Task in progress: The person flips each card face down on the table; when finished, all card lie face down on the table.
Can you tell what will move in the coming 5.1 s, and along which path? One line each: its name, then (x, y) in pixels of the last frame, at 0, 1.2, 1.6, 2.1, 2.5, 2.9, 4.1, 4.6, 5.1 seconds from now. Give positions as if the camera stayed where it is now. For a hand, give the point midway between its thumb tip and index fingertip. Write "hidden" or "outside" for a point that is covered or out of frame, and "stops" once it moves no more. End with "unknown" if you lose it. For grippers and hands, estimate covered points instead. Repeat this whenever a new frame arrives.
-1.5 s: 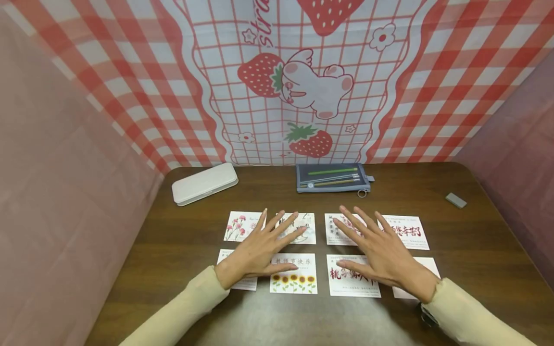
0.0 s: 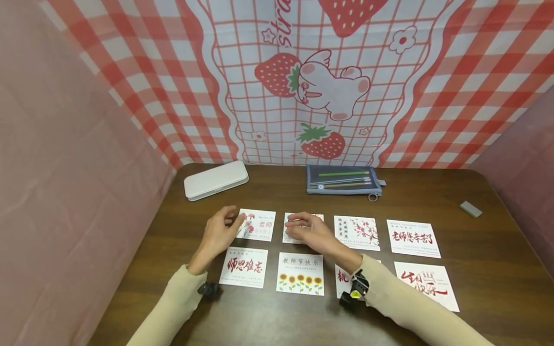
card with red carnation print: (255, 225) (255, 225) (256, 222) (255, 218) (258, 212) (258, 212) (255, 219) stops
left hand: (240, 211) (233, 216) (242, 217) (256, 220) (257, 215) (250, 210) (237, 221) stops
right hand: (288, 223) (278, 221) (276, 218) (266, 219) (260, 218) (264, 215) (272, 218) stops

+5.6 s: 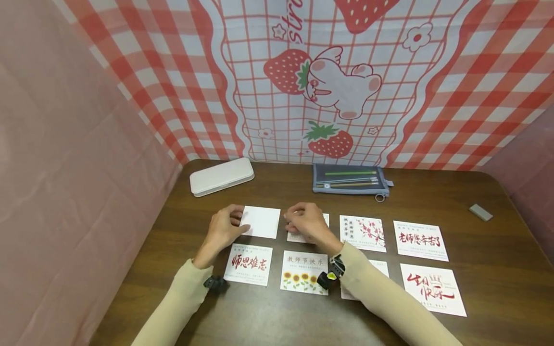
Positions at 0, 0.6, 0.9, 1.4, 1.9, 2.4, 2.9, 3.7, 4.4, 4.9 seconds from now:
cream card with black calligraphy: (308, 228) (308, 228) (308, 228) (308, 228) (310, 228) (309, 227) (309, 227) (309, 223) (310, 219) (311, 216)
left hand: (246, 218) (277, 217) (288, 216) (294, 217) (293, 218) (294, 220) (295, 221) (311, 223) (312, 219) (309, 213)
right hand: (286, 213) (310, 211) (323, 214) (332, 222) (332, 224) (331, 224) (332, 224) (328, 221) (317, 223) (313, 220)

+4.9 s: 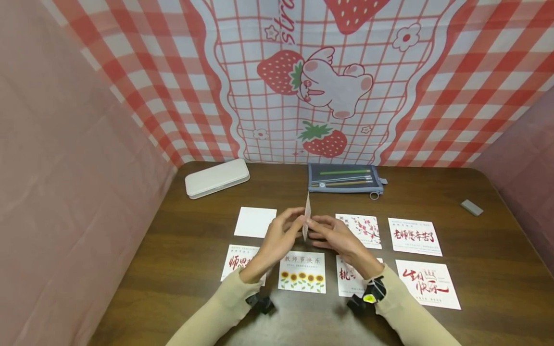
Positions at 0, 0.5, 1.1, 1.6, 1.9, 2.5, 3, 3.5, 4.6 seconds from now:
cream card with black calligraphy: (307, 215) (308, 213) (308, 218) (308, 222) stops
left hand: (304, 212) (297, 209) (289, 216) (288, 221) (288, 222) (288, 223) (289, 224) (311, 223) (344, 224)
right hand: (309, 219) (314, 216) (324, 219) (325, 221) (324, 221) (322, 221) (330, 216) (352, 216) (375, 220)

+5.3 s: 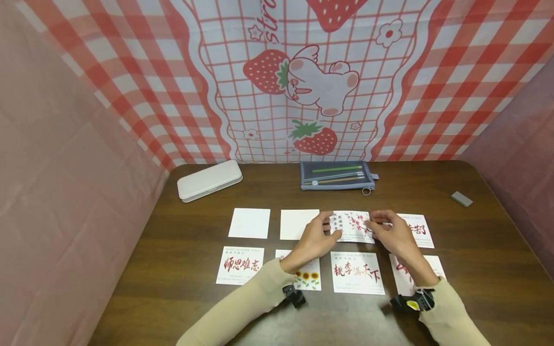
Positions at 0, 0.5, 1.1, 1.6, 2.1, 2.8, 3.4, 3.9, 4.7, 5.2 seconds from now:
card with plum blossom print: (352, 227) (352, 226) (352, 226) (352, 225) (353, 222) (353, 216) (353, 214) (354, 215) (354, 223) (354, 224)
left hand: (337, 221) (339, 223) (344, 223) (345, 224) (351, 223) (351, 215) (346, 209) (336, 208) (334, 219) (334, 220)
right hand: (367, 218) (370, 215) (370, 214) (370, 214) (372, 211) (355, 215) (355, 212) (364, 213) (370, 220) (370, 221)

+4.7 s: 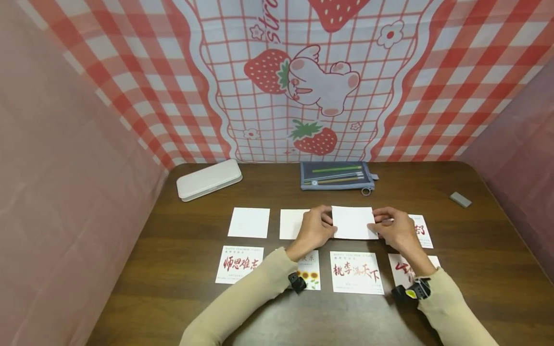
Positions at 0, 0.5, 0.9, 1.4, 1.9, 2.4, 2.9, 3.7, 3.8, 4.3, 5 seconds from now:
left hand: (333, 218) (334, 220) (334, 218) (355, 219) (386, 221) (394, 218) (396, 218) (396, 218) (397, 219) (404, 216) (406, 214)
right hand: (370, 220) (369, 221) (371, 220) (395, 217) (419, 223) (429, 221) (424, 219) (428, 216) (428, 215) (425, 208) (405, 219)

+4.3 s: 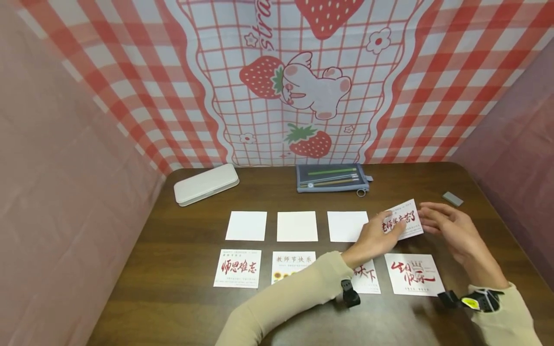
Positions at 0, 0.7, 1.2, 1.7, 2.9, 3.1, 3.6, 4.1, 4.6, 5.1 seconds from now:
left hand: (397, 216) (399, 213) (392, 214) (383, 214) (385, 226) (386, 223) (373, 209) (327, 222) (278, 231) (247, 242)
right hand: (417, 207) (399, 218) (409, 218) (417, 219) (421, 220) (422, 220) (399, 219) (348, 232) (311, 244) (278, 254)

